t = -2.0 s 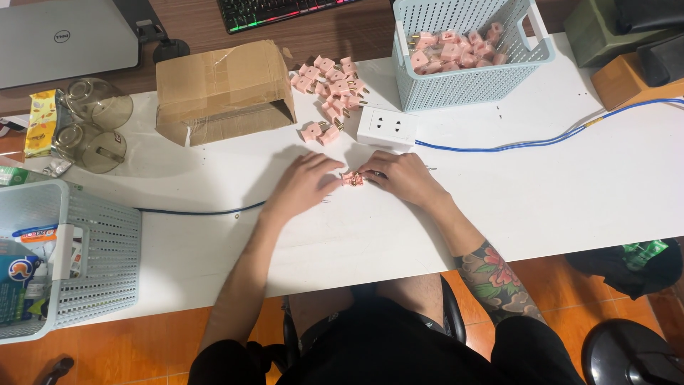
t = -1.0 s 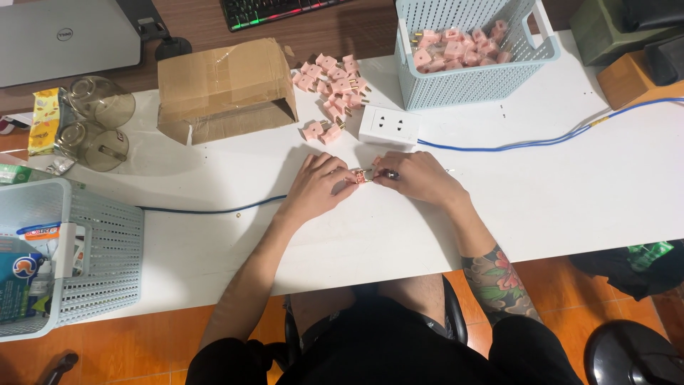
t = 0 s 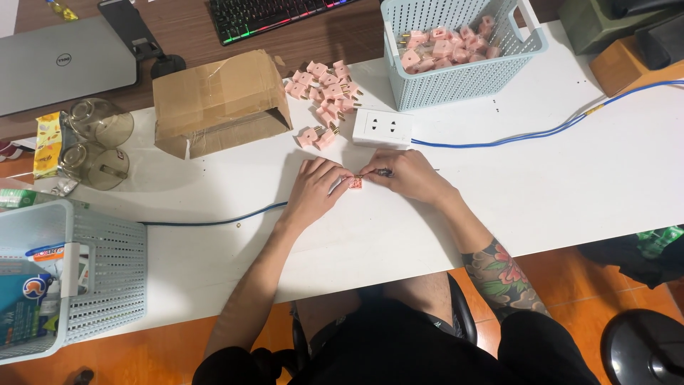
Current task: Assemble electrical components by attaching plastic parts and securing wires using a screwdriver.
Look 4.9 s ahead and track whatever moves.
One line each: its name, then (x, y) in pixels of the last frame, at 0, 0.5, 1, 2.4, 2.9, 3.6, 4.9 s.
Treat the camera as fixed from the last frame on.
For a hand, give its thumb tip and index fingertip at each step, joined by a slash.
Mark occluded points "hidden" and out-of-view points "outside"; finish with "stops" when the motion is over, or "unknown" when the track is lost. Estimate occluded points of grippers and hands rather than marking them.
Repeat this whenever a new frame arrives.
clear-handled screwdriver: (385, 172) (383, 173) (381, 177) (385, 169) (394, 137) (369, 156) (361, 164)
left hand: (350, 181)/(350, 176) (353, 182)/(352, 178) (355, 187)/(354, 181) (319, 173)/(318, 158) (351, 187)/(348, 170) (355, 192)/(349, 176) (355, 190)/(348, 178)
right hand: (365, 177)/(364, 175) (367, 180)/(364, 177) (368, 185)/(365, 182) (368, 176)/(362, 166) (378, 144)/(381, 124) (367, 160)/(363, 137) (363, 166)/(353, 145)

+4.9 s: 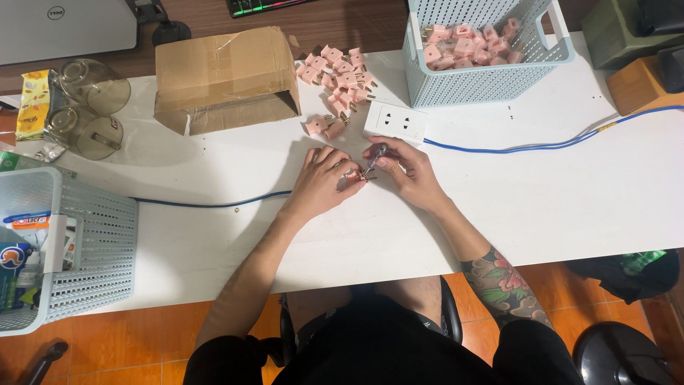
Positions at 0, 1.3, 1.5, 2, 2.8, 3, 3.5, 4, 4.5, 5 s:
pink plug cover: (388, 160) (388, 160) (388, 160) (388, 160) (388, 160) (382, 158) (366, 158) (361, 160) (357, 175) (357, 175)
clear-handled screwdriver: (374, 158) (366, 163) (368, 160) (366, 162) (414, 131) (413, 152) (394, 161) (392, 168) (381, 174) (379, 174)
left hand: (362, 184)/(356, 170) (361, 183)/(355, 168) (362, 181)/(354, 168) (361, 181)/(356, 167) (363, 180)/(360, 164) (357, 176)/(354, 153) (366, 173)/(362, 145) (360, 172)/(357, 142) (334, 152)/(334, 143) (339, 165)/(336, 160)
right hand: (376, 160)/(368, 138) (366, 166)/(358, 148) (366, 162)/(363, 146) (368, 162)/(356, 143) (402, 132)/(401, 115) (383, 157)/(394, 142) (372, 161)/(371, 153) (365, 170)/(367, 153) (362, 183)/(362, 166) (361, 185)/(360, 165)

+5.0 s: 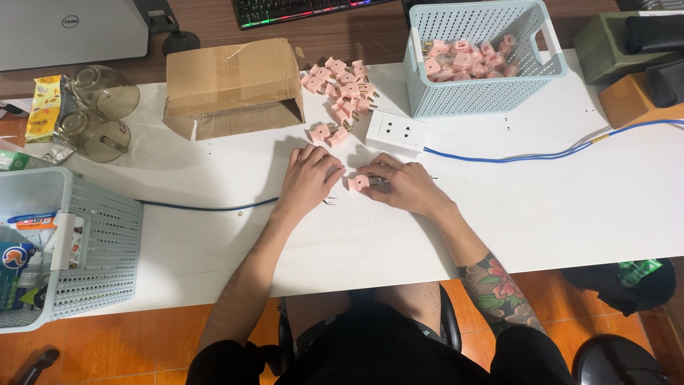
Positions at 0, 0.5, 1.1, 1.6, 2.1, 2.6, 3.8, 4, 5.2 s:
pink two-pin plug: (359, 183) (358, 183) (365, 180) (369, 175) (360, 160) (328, 125) (353, 135) (356, 140) (321, 113)
clear-handled screwdriver: (381, 181) (379, 180) (382, 177) (388, 173) (395, 164) (374, 164) (376, 145) (391, 139) (371, 130)
left hand: (340, 172)/(338, 167) (341, 172)/(338, 168) (363, 183)/(360, 178) (364, 185)/(366, 176) (354, 168)/(357, 161) (328, 132)/(320, 118) (352, 143)/(354, 138) (349, 142)/(352, 141) (309, 117)/(315, 117)
right hand: (362, 192)/(362, 172) (365, 193)/(366, 173) (365, 192)/(369, 172) (370, 187)/(375, 169) (367, 176)/(372, 148) (360, 163)/(359, 154) (358, 142)/(362, 138) (359, 143)/(378, 121) (375, 139)/(377, 125)

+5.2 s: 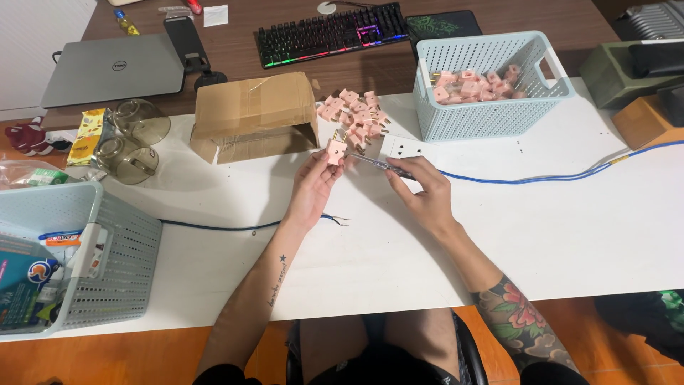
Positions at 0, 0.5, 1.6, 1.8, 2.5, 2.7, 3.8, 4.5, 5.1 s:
pink two-pin plug: (337, 151) (339, 155) (337, 157) (339, 157) (351, 159) (353, 159) (352, 161) (354, 160) (340, 157)
clear-handled screwdriver: (383, 166) (377, 172) (374, 168) (374, 169) (383, 171) (378, 170) (375, 178) (375, 181) (382, 175)
left hand: (326, 154)/(331, 154) (330, 159)/(336, 153) (332, 164)/(334, 155) (337, 169)/(335, 159) (344, 170)/(342, 161) (346, 171)/(344, 161) (340, 170)/(343, 162) (339, 170)/(341, 163) (334, 163)/(328, 150)
right hand: (386, 174)/(388, 161) (381, 179)/(380, 170) (385, 177)/(382, 168) (384, 178)/(382, 167) (384, 176)/(389, 169) (385, 174)/(384, 170) (379, 179)/(373, 180) (374, 183)/(370, 183) (383, 178)/(384, 174)

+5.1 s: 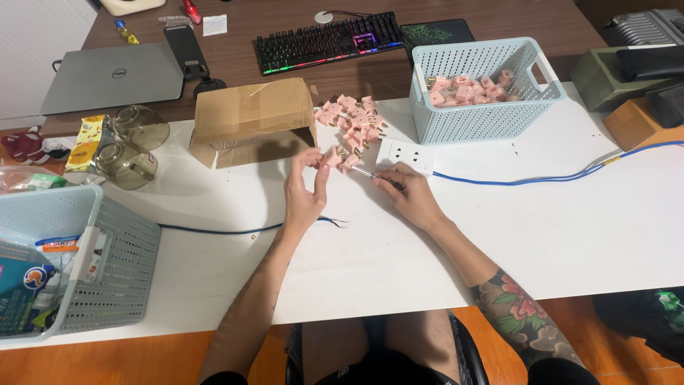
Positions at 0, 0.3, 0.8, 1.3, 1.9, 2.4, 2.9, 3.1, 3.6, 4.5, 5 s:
pink two-pin plug: (331, 158) (334, 155) (333, 158) (351, 190) (348, 193) (295, 162) (269, 146) (257, 136) hidden hidden hidden
white socket box with blue cord: (405, 155) (405, 155) (404, 156) (368, 199) (362, 203) (381, 181) (406, 189) (406, 189) (406, 189) (393, 177) (407, 136)
left hand: (326, 164)/(320, 151) (331, 165)/(323, 147) (332, 166)/(336, 149) (348, 185)/(357, 190) (343, 184)/(357, 188) (280, 162)/(284, 161) (241, 137)/(239, 111) (250, 121)/(250, 121) (239, 133)/(246, 131) (350, 150)/(351, 138) (355, 170)/(357, 161)
right hand: (374, 179)/(375, 175) (376, 186)/(376, 180) (394, 171)/(406, 139) (367, 218)/(374, 179) (362, 222)/(366, 183) (362, 202)/(366, 156) (272, 150)/(270, 142) (257, 137)/(258, 128) (242, 135)/(244, 134) (390, 195)/(391, 163) (403, 155)/(409, 125)

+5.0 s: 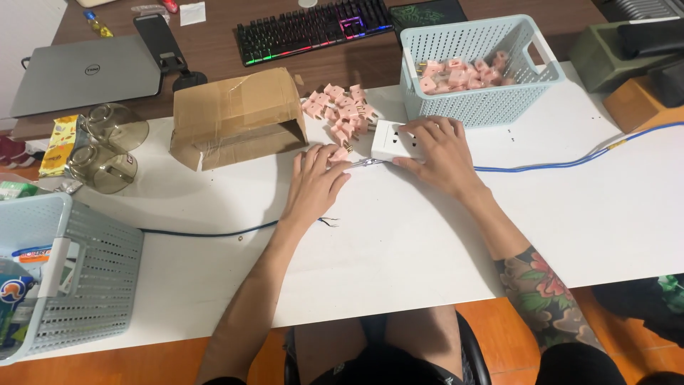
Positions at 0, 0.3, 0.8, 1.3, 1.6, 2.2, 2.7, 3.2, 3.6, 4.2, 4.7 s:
clear-handled screwdriver: (363, 163) (363, 163) (363, 163) (410, 157) (409, 122) (404, 136) (413, 138) (403, 149) (395, 151) (402, 147) (399, 148)
pink two-pin plug: (341, 154) (341, 154) (341, 154) (337, 161) (352, 169) (358, 190) (358, 190) (365, 191) stops
left hand: (347, 176)/(348, 167) (340, 175)/(343, 173) (334, 169)/(334, 159) (335, 169)/(330, 161) (346, 173)/(346, 164) (334, 200)/(334, 185) (303, 198)/(302, 191) (364, 201)/(363, 185) (365, 199)/(367, 177) (362, 200)/(368, 190) (366, 205)/(367, 199)
right hand: (396, 160)/(401, 129) (395, 158)/(402, 129) (383, 166)/(388, 142) (398, 159)/(401, 150) (411, 115)/(412, 108) (416, 124)/(402, 117) (418, 125)/(407, 115) (403, 145)/(393, 124) (398, 145)/(395, 133) (403, 136)/(406, 127) (397, 140)/(400, 129)

